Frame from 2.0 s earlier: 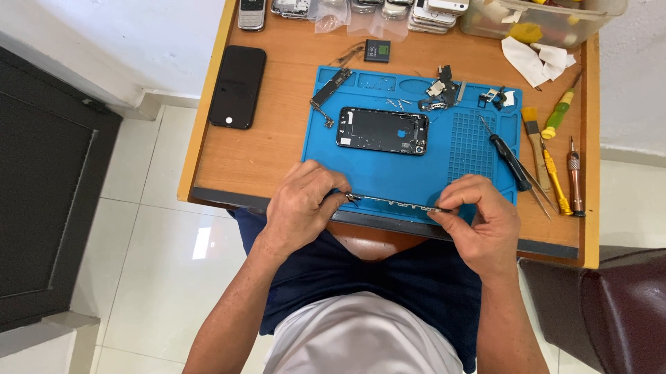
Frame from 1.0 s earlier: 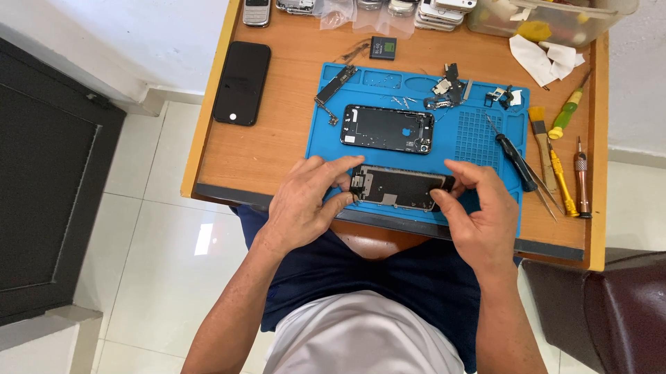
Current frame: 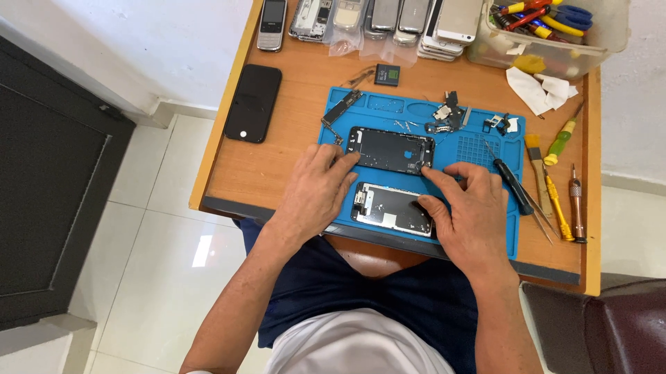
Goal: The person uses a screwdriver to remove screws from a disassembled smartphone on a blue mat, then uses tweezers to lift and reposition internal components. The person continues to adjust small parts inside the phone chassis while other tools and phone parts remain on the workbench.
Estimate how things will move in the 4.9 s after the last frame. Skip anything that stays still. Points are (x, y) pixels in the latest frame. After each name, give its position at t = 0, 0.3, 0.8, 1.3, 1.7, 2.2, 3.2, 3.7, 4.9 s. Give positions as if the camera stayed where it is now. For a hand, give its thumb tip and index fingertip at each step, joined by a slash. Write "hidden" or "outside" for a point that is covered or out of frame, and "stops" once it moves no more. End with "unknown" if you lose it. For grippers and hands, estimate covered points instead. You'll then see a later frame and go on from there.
black phone chassis: (390, 151) (395, 164) stops
left hand: (353, 172)/(358, 159) (350, 176)/(357, 177) (348, 178)/(358, 179) (348, 178)/(356, 179) (349, 182)/(355, 182) (366, 223)/(361, 207) (291, 173)/(281, 155) (349, 219)/(341, 180) (354, 220)/(349, 184)
right hand: (421, 192)/(424, 173) (424, 196)/(429, 183) (430, 137)/(431, 129) (428, 131)/(405, 122) (436, 132)/(408, 117) (422, 225)/(428, 200) (423, 235)/(436, 197) (422, 235)/(433, 196) (419, 235)/(434, 191)

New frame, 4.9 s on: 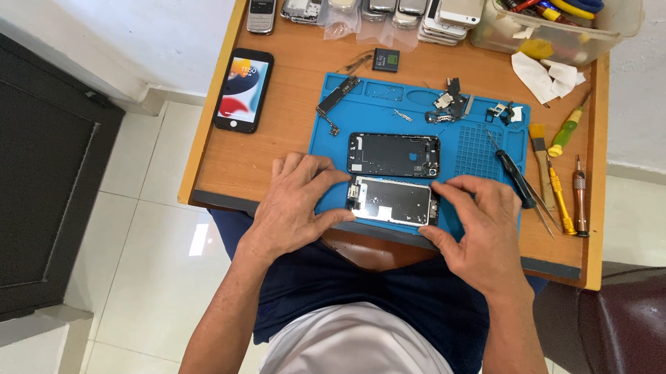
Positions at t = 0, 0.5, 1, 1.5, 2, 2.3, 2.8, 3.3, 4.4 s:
black-handled screwdriver: (512, 173) (512, 173) (512, 173) (512, 173) (512, 173) (512, 173) (514, 178) (516, 183) (480, 196)
left hand: (354, 217)/(348, 178) (359, 222)/(355, 174) (362, 219)/(359, 175) (366, 160)/(354, 160) (359, 156)/(351, 155) (363, 223)/(360, 170) (371, 223)/(365, 179) (370, 148)/(359, 154) (368, 220)/(364, 176)
right hand: (421, 231)/(436, 185) (424, 231)/(435, 185) (423, 229)/(434, 187) (423, 231)/(434, 186) (431, 227)/(444, 188) (511, 208)/(535, 182) (516, 198)/(531, 196) (530, 215)/(549, 208) (481, 211)/(488, 194)

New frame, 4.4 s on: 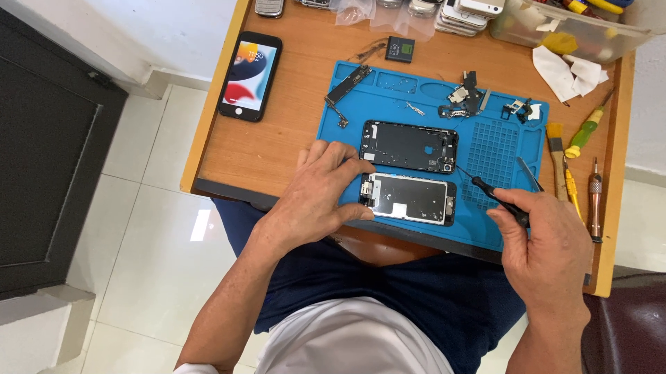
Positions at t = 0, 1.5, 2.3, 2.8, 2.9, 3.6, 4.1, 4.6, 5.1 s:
phone display assembly: (408, 198) (410, 198) (417, 199) stops
black-handled screwdriver: (494, 195) (501, 211) (488, 223) (487, 229) (486, 228) (485, 225) (424, 199) (416, 183) (409, 178)
left hand: (375, 215)/(372, 170) (375, 222)/(375, 175) (376, 221)/(389, 173) (378, 217)/(374, 167) (379, 215)/(376, 164) (379, 215)/(380, 163) (383, 216)/(384, 168) (381, 222)/(377, 191) (379, 222)/(376, 197)
right hand: (492, 211)/(500, 193) (502, 219)/(504, 208) (503, 237)/(506, 220) (498, 239)/(502, 225) (500, 239)/(503, 225) (498, 235)/(500, 222) (432, 204)/(433, 193) (433, 186)/(432, 177) (418, 180)/(418, 173)

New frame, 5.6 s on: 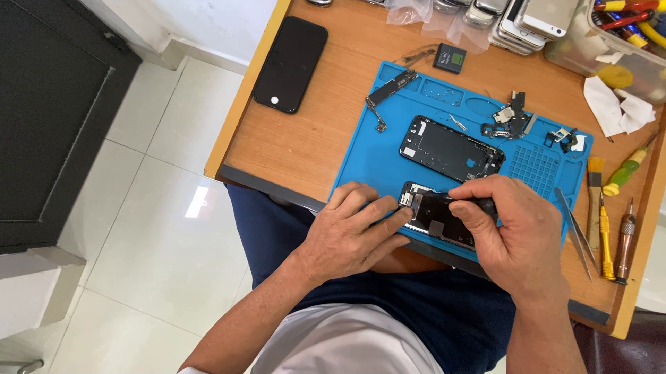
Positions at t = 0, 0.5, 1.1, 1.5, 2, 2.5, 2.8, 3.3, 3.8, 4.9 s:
black-handled screwdriver: (458, 199) (435, 186) (430, 187) (436, 182) (443, 181) (451, 178) stops
right hand: (457, 201)/(454, 195) (419, 176)/(472, 182) (442, 182)/(457, 190) (433, 171)/(457, 167) (433, 174)/(445, 168) (430, 186)/(444, 162) (449, 184)/(440, 161) (452, 184)/(438, 160) (451, 180)/(438, 161) (454, 178)/(438, 164)

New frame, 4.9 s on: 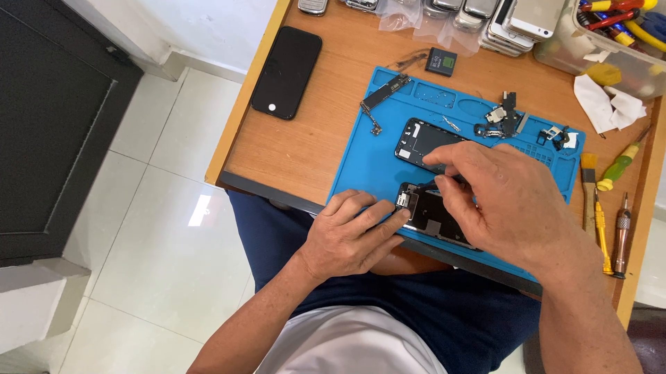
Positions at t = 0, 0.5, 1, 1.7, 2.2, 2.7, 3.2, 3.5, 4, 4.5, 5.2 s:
black-handled screwdriver: (443, 181) (444, 181) (444, 179) (413, 166) (443, 183) (446, 196) (444, 203) (440, 202) (439, 202) (428, 203) (418, 201)
left hand: (401, 235)/(407, 212) (400, 235)/(407, 211) (402, 235)/(407, 212) (363, 186)/(366, 173) (365, 187)/(363, 177) (360, 189)/(358, 182) (398, 234)/(398, 220) stops
right hand: (444, 178)/(429, 165) (445, 178)/(431, 162) (447, 174)/(433, 158) (424, 158)/(414, 145) (456, 183)/(454, 182) (454, 200)/(458, 198) (448, 205)/(451, 207) (443, 205)/(447, 206) (441, 204)/(444, 206) (429, 210)/(446, 206) (420, 204)/(449, 205)

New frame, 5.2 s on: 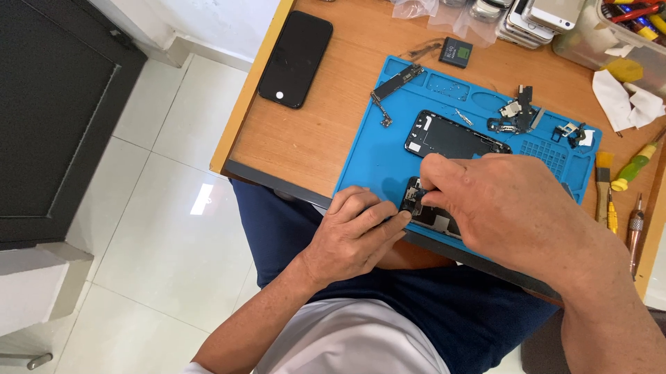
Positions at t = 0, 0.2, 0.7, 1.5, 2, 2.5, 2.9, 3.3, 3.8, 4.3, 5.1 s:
black-handled screwdriver: (427, 195) (435, 192) (439, 184) (444, 186) stops
right hand: (428, 198)/(459, 200) (447, 191)/(457, 198) (430, 189)/(428, 175) (422, 199)/(429, 167) (423, 195)/(427, 170) (448, 191)/(430, 168) (451, 190)/(434, 168) (451, 191)/(431, 168) (449, 189)/(433, 169) (433, 200)/(427, 165) (458, 193)/(430, 164)

